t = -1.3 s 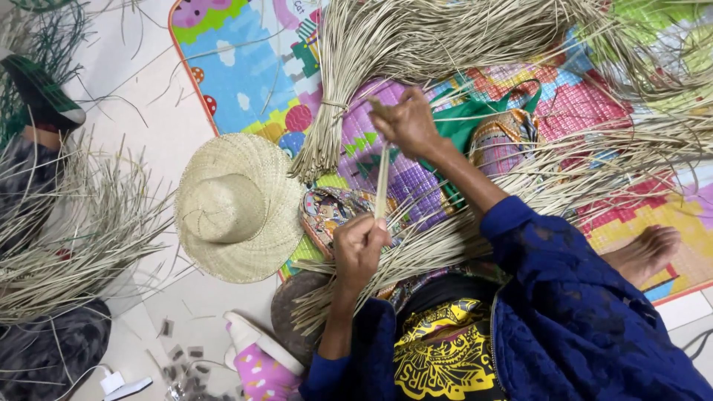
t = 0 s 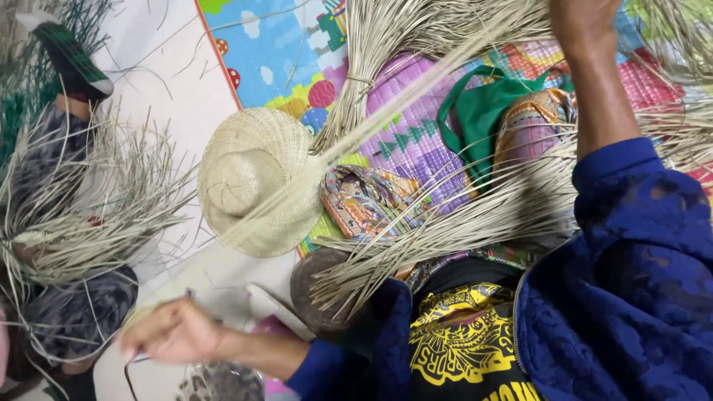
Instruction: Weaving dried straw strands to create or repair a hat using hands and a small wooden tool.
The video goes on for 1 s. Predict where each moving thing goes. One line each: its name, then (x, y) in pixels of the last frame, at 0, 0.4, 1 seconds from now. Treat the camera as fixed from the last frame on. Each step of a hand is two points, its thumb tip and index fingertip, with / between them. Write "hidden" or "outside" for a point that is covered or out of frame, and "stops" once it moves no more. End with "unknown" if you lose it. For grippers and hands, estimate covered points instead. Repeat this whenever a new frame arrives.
dried straw strand: (340, 148) (402, 102) (388, 172)
small wooden tool: hidden (378, 163) (396, 128)
left hand: (191, 310)/(199, 304) (361, 180)/(363, 197) (377, 195)/(372, 220)

